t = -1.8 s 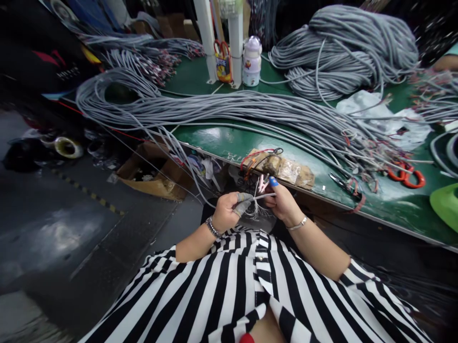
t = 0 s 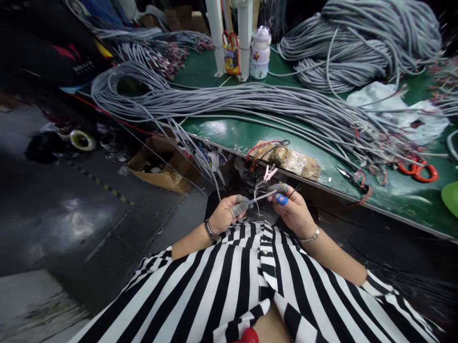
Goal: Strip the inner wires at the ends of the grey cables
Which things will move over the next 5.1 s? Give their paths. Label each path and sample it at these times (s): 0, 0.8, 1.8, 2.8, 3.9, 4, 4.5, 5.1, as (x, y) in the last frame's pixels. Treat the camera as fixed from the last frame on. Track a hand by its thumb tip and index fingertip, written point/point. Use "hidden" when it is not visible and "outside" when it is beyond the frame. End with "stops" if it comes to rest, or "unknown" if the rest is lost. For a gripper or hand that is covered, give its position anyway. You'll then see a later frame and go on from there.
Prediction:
grey cable with exposed inner wires: (253, 201) (249, 192) (262, 187) (258, 185) (262, 189) (258, 194) (250, 207) (254, 205)
left hand: (248, 205)/(248, 207) (243, 195)/(246, 192) (261, 189)/(261, 190) (258, 185)/(257, 185) (259, 192)/(258, 192) (255, 197)/(255, 198) (251, 210)/(249, 208) (256, 207)/(251, 208)
right hand: (277, 196)/(272, 192) (286, 177)/(277, 188) (279, 164)/(268, 175) (276, 166)/(268, 178) (283, 167)/(270, 179) (285, 171)/(270, 182) (262, 201)/(262, 202) (273, 202)/(279, 203)

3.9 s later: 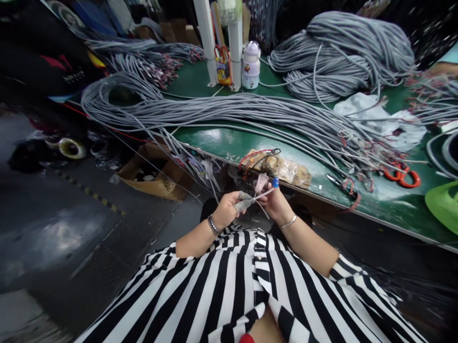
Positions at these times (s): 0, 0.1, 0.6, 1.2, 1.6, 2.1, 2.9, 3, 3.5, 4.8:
grey cable with exposed inner wires: (254, 199) (250, 204) (242, 218) (246, 215) (246, 217) (246, 218) (248, 223) (249, 224) (248, 222) (243, 216)
left hand: (251, 202)/(251, 202) (247, 208)/(248, 208) (243, 221)/(242, 219) (247, 218)/(243, 219) (248, 220)/(244, 222) (254, 234)/(249, 232) (235, 230)/(236, 235) (235, 229)/(236, 235) (235, 231)/(234, 235) (243, 215)/(239, 222)
right hand: (273, 177)/(261, 188) (276, 181)/(262, 192) (254, 211)/(254, 212) (265, 212)/(271, 213) (263, 214)/(271, 214) (257, 214)/(265, 221) (269, 220)/(277, 220) (269, 220)/(278, 220) (267, 221)/(276, 220) (265, 214)/(272, 215)

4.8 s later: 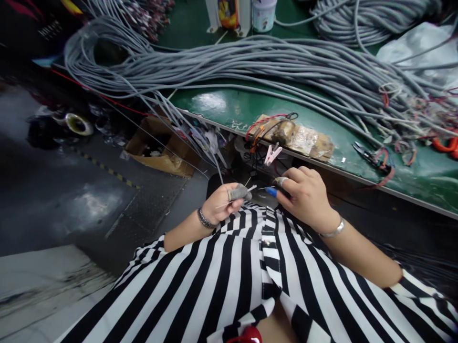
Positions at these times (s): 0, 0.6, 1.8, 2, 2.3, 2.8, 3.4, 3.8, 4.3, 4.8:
grey cable with exposed inner wires: (249, 191) (246, 190) (253, 200) (255, 199) (255, 202) (255, 194) (249, 188) (251, 191) stops
left hand: (249, 190)/(245, 197) (243, 192)/(239, 196) (249, 204)/(247, 205) (252, 202)/(249, 204) (256, 206)/(251, 208) (255, 194)/(251, 198) (251, 192)/(246, 196) (254, 192)/(248, 198) (253, 195)/(246, 200) (254, 196)/(246, 201)
right hand: (274, 190)/(281, 190) (268, 188)/(278, 188) (266, 199)/(275, 206) (264, 198)/(275, 205) (267, 189)/(276, 197) (261, 200)/(264, 202) (286, 180)/(281, 177) (270, 191)/(276, 189) (263, 197)/(271, 200) (262, 198)/(261, 196)

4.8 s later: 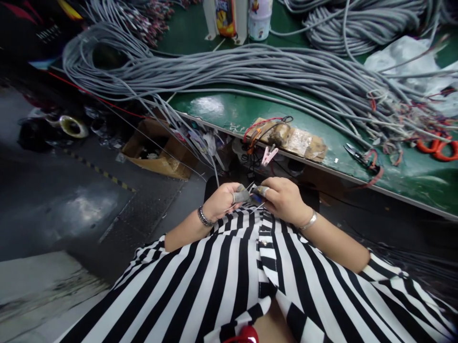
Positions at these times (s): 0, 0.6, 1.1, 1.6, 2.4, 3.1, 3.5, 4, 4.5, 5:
left hand: (252, 195)/(244, 200) (244, 199)/(244, 198) (244, 199)/(241, 202) (239, 195)/(240, 197) (239, 194)/(242, 196) (243, 195)/(243, 196) (243, 190)/(240, 192) (246, 195)/(247, 193) (251, 203)/(252, 202) (249, 199)/(249, 197)
right hand: (260, 197)/(259, 196) (262, 189)/(266, 193) (265, 192)/(265, 193) (256, 194)/(262, 197) (263, 185)/(268, 172) (260, 194)/(265, 188) (268, 188)/(270, 185) (262, 199)/(260, 201) (263, 197)/(265, 201) (266, 189)/(268, 192)

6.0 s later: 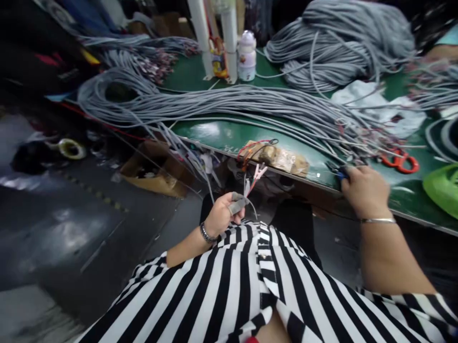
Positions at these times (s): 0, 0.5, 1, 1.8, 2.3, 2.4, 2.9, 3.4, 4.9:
grey cable with exposed inner wires: (245, 197) (244, 199) (254, 204) (251, 204) (251, 209) (252, 209) (245, 202) (247, 206) (249, 204)
small black wire cutters: (341, 172) (325, 188) (281, 207) (272, 206) (264, 209) (265, 210) (266, 206) (261, 211) (260, 193)
left hand: (245, 201)/(242, 204) (244, 202)/(241, 205) (255, 209)/(251, 211) (253, 209)/(249, 212) (254, 213)/(251, 215) (253, 213)/(251, 215) (248, 205)/(244, 205) (242, 209)/(245, 204) (255, 212)/(249, 210)
right hand: (343, 175)/(343, 177) (325, 193)/(330, 181) (286, 213)/(284, 210) (274, 211)/(269, 201) (266, 214)/(271, 215) (266, 213)/(272, 217) (267, 210)/(264, 207) (266, 213)/(267, 218) (254, 202)/(257, 198)

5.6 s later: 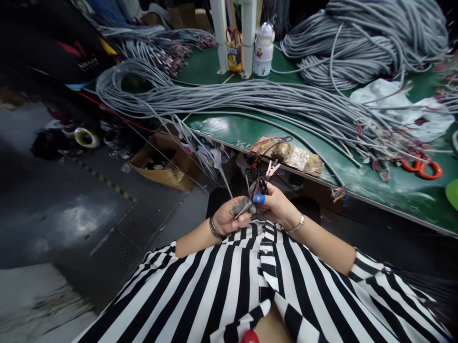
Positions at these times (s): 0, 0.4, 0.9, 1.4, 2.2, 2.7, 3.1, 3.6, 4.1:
grey cable with exposed inner wires: (250, 201) (246, 199) (253, 202) (256, 197) (254, 197) (256, 200) (257, 202) (255, 200) (252, 182)
small black wire cutters: (262, 187) (261, 184) (264, 184) (274, 184) (270, 195) (264, 203) (264, 203) (263, 203) (335, 195)
left hand: (249, 206)/(251, 208) (244, 205)/(248, 206) (254, 206)/(250, 208) (258, 202)/(255, 201) (253, 198)/(251, 202) (256, 202)/(253, 205) (260, 208)/(256, 207) (258, 204)/(249, 206) (255, 185)/(254, 178)
right hand: (255, 198)/(256, 191) (252, 197)/(253, 186) (255, 195)/(257, 190) (269, 187)/(270, 191) (270, 196)/(268, 193) (263, 206)/(262, 203) (261, 208)/(270, 212) (262, 203)/(269, 210) (338, 194)/(334, 190)

